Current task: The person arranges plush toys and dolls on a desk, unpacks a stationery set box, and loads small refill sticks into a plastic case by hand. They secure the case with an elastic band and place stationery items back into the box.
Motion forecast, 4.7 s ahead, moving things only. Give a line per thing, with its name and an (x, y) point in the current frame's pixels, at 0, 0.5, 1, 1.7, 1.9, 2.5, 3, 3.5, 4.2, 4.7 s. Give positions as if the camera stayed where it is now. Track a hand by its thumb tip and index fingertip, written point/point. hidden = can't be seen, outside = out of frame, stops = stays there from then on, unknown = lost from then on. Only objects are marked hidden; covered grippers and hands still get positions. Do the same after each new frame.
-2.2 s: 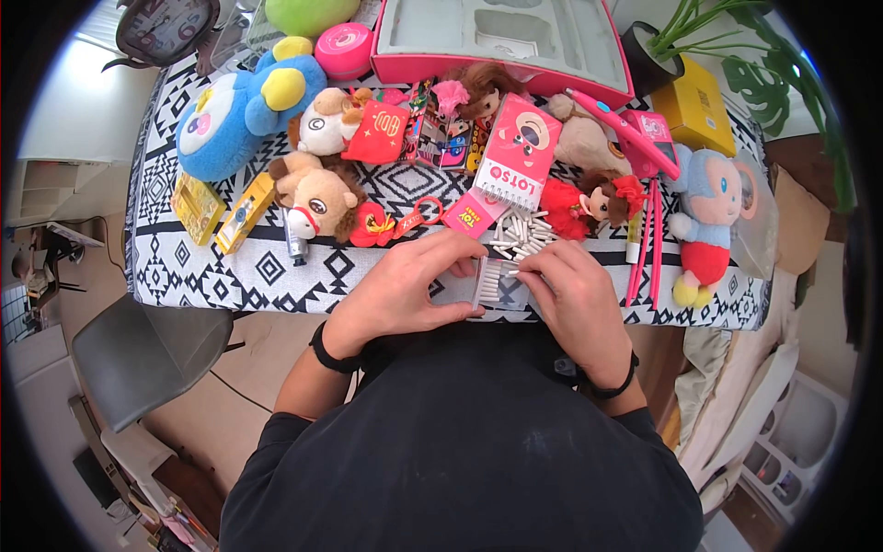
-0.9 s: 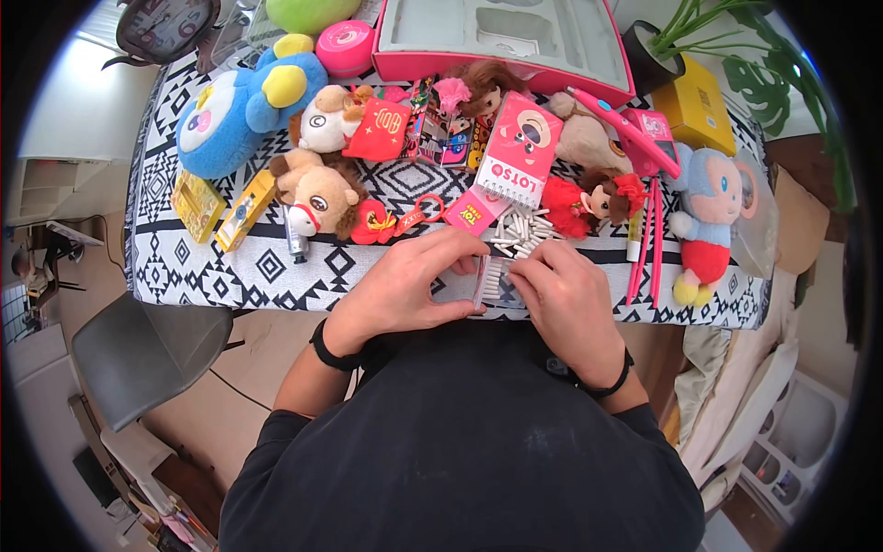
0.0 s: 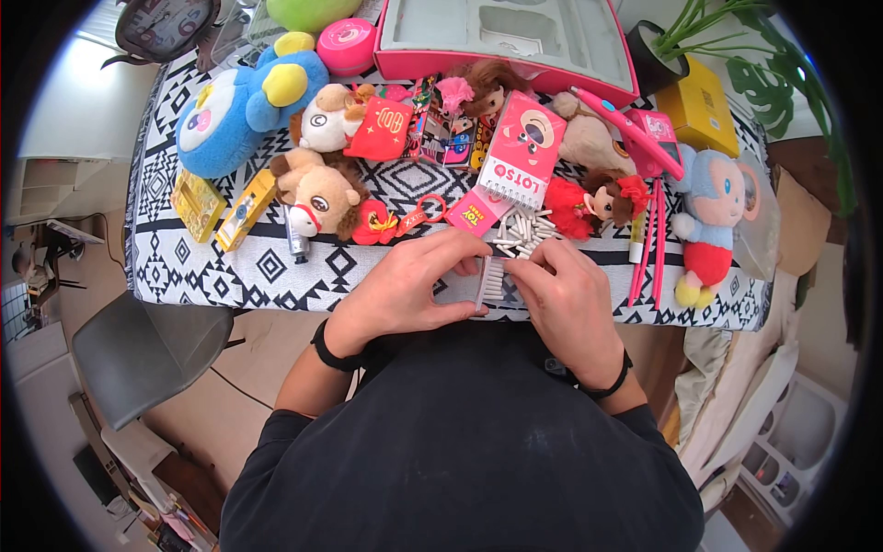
right hand: (526, 282)/(517, 268) (520, 264)/(525, 249) (531, 250)/(537, 232) (516, 249)/(535, 233) (519, 247)/(535, 233) (513, 245)/(534, 233) (518, 240)/(536, 232) (520, 239)/(537, 233) stops

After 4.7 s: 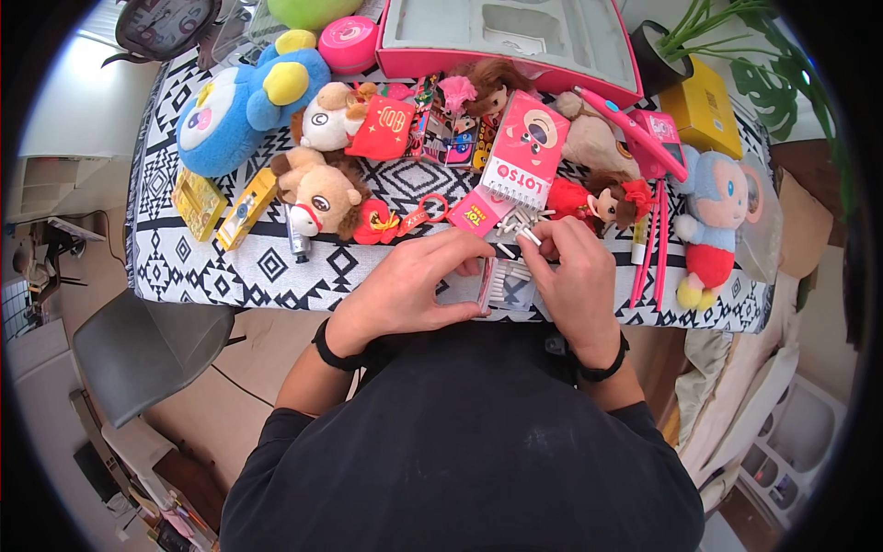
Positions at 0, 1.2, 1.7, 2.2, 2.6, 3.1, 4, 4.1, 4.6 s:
small white refill stick: (531, 237) (513, 286) (516, 287) (521, 286) (519, 286) (522, 282) (517, 277) stops
right hand: (523, 244)/(539, 240) (508, 297)/(525, 287) (514, 297)/(528, 289) (517, 294)/(532, 286) (517, 296)/(532, 287) (520, 293)/(535, 282) (522, 289)/(534, 277) stops

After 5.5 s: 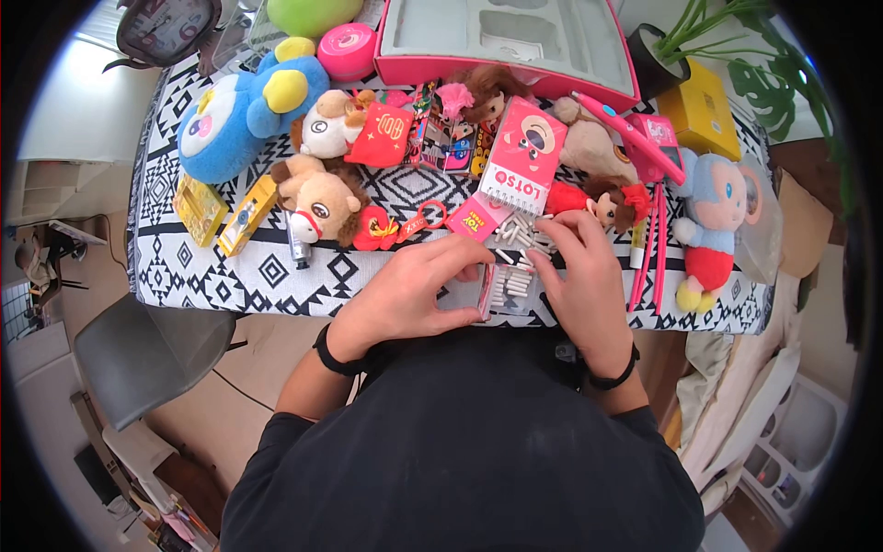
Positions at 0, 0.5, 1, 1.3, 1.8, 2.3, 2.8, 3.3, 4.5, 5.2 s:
small white refill stick: hidden hidden (547, 255) (549, 249) (542, 266) (512, 295) stops
right hand: (536, 253)/(545, 225) (545, 264)/(544, 234) (547, 264)/(547, 242) (548, 255)/(547, 235) (541, 271)/(541, 250) (520, 304)/(517, 290) (518, 308)/(515, 288) (528, 300)/(528, 284) (527, 287)/(537, 281) (525, 298)/(533, 293)

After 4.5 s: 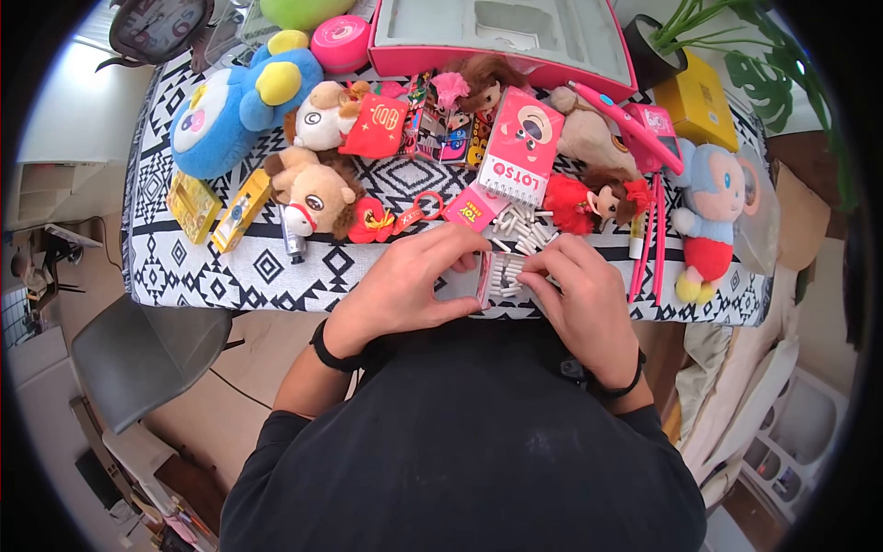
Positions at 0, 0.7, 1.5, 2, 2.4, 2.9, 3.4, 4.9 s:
right hand: (526, 278)/(537, 272) (524, 289)/(532, 284) (525, 283)/(532, 279) (524, 296)/(530, 287) (526, 290)/(534, 284) (522, 292)/(531, 288) (523, 288)/(531, 285) (516, 289)/(527, 281)

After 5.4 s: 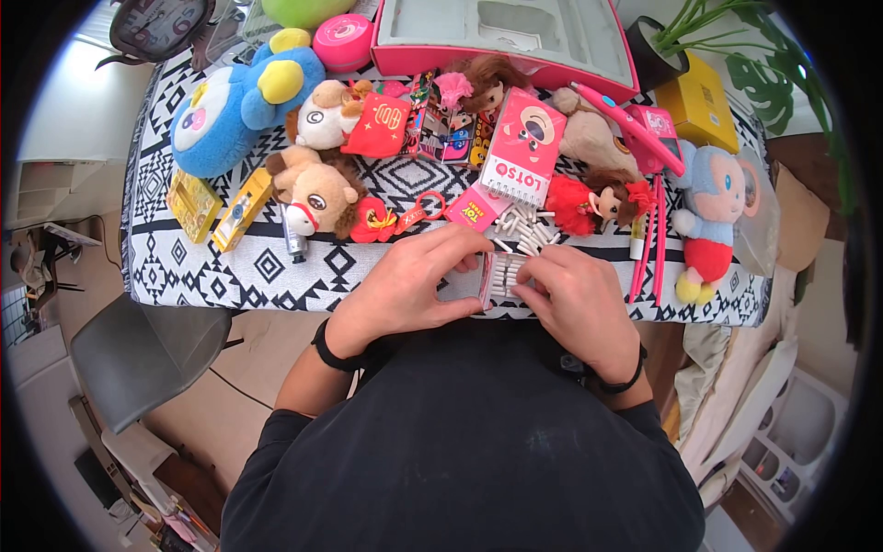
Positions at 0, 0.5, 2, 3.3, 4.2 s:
small white refill stick: hidden (534, 244) (517, 270) stops
small white refill stick: hidden hidden hidden (536, 243) (516, 251)
right hand: (521, 289)/(531, 280) (538, 252)/(544, 228) (528, 280)/(528, 263) (544, 249)/(543, 234) (531, 262)/(530, 243)

